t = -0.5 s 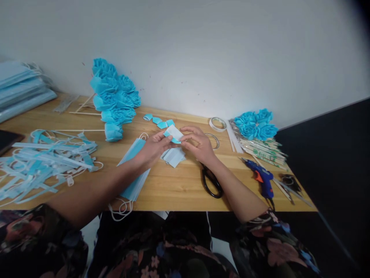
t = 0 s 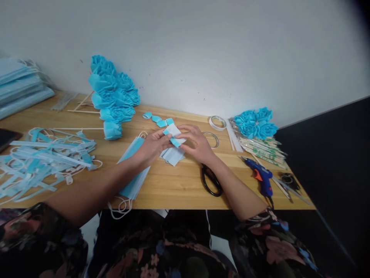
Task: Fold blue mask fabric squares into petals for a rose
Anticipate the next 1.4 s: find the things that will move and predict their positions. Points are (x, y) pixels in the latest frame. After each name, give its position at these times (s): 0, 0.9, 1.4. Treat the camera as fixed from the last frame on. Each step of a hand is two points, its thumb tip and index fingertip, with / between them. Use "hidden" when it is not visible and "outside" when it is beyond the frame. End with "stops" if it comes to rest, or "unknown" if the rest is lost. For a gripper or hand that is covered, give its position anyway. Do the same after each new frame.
left hand: (176, 135)/(178, 131) (180, 140)/(179, 135) (182, 143)/(180, 137)
right hand: (180, 144)/(175, 139) (179, 140)/(180, 141) (180, 139)/(182, 134)

